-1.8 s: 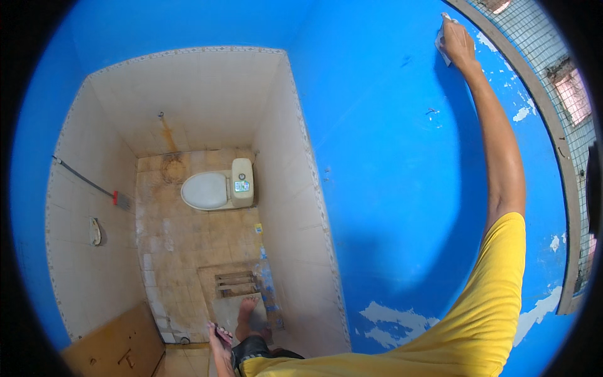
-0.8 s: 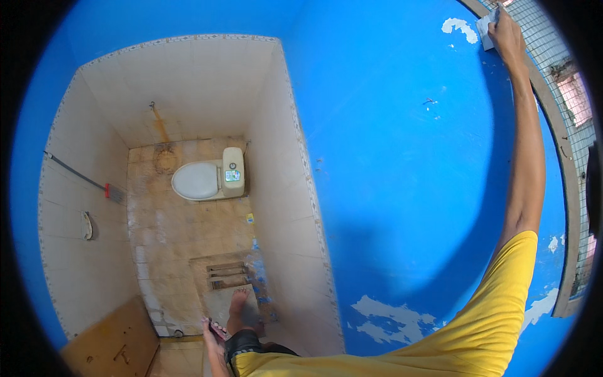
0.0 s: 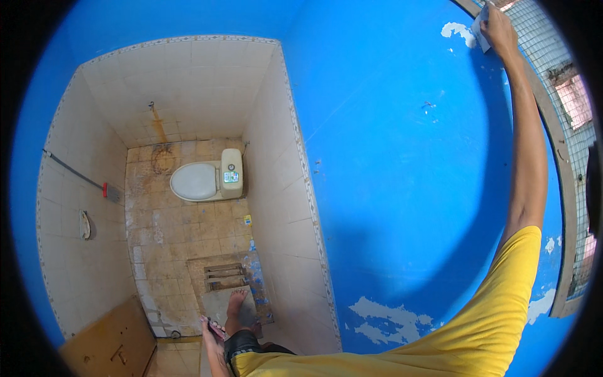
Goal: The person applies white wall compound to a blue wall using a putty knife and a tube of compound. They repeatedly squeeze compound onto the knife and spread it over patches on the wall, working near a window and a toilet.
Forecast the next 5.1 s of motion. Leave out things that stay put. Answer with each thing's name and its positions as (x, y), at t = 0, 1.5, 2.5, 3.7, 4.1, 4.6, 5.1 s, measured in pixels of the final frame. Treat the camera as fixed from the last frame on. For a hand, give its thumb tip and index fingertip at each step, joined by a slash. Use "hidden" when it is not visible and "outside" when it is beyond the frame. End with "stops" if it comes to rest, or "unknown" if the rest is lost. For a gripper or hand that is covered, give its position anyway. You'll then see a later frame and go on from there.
wide putty knife with orange grip: (482, 30) (478, 36) (472, 35) (466, 31) (464, 36) (462, 39) (457, 35)
right hand: (485, 15)/(492, 12) (485, 23)/(487, 4) (471, 23)/(470, 3) (469, 20)/outside (467, 20)/(467, 7) (466, 26)/(464, 7) (459, 24)/(461, 13)

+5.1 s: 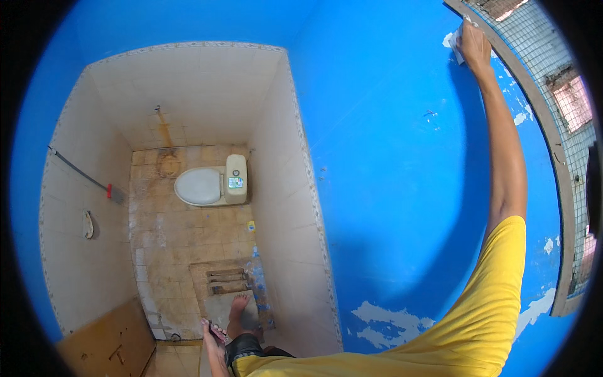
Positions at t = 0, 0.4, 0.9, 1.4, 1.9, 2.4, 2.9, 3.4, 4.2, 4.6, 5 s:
wide putty knife with orange grip: (458, 45) (481, 42) (478, 44) (465, 54) (487, 59) (488, 77) (486, 92) (481, 92) (296, 259) (305, 293) (344, 306)
compound-covered scraper with dark grip: (218, 334) (220, 332) (220, 334) (218, 334) (221, 325) (216, 330) (220, 324) (220, 326) (265, 295) (297, 311) (348, 321)
left hand: (204, 321)/(209, 321) (206, 319)/(212, 320) (204, 321)/(211, 325) (202, 320)/(210, 323) (207, 312)/(214, 314) (203, 317)/(208, 319) (207, 310)/(213, 312) (206, 313)/(212, 314) (257, 284)/(269, 284) (296, 298)/(300, 290) (343, 318)/(336, 301)
right hand: (460, 34)/(462, 23) (485, 33)/(483, 10) (478, 35)/(480, 21) (467, 46)/(469, 22) (488, 56)/(495, 41) (490, 67)/(498, 56) (490, 86)/(499, 76) (487, 89)/(495, 78) (305, 256)/(305, 255) (319, 308)/(332, 295) (347, 330)/(357, 312)

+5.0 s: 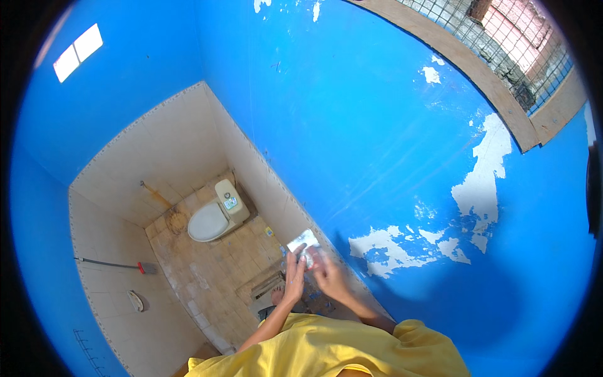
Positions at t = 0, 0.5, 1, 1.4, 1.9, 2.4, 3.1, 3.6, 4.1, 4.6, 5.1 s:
wide putty knife with orange grip: (304, 247) (278, 144) (308, 70) (312, 72) (296, 58) (309, 49) (292, 5) (290, 17) (287, 0) outside (242, 5)
compound-covered scraper with dark grip: (316, 259) (517, 269) (515, 260) (515, 260) (514, 263) stops
left hand: (305, 257)/(299, 245) (293, 154)/(269, 142) (313, 89)/(302, 71) (312, 90)/(303, 64) (295, 74)/(288, 51) (299, 66)/(300, 38) (293, 23)/(290, 3) (293, 35)/(294, 16) (287, 14)/outside (280, 8)/(278, 2) (239, 7)/(238, 4)
right hand: (318, 268)/(321, 248) (515, 266)/(525, 264) (510, 256)/(520, 258) (511, 255)/(521, 259) (509, 255)/(522, 262) stops

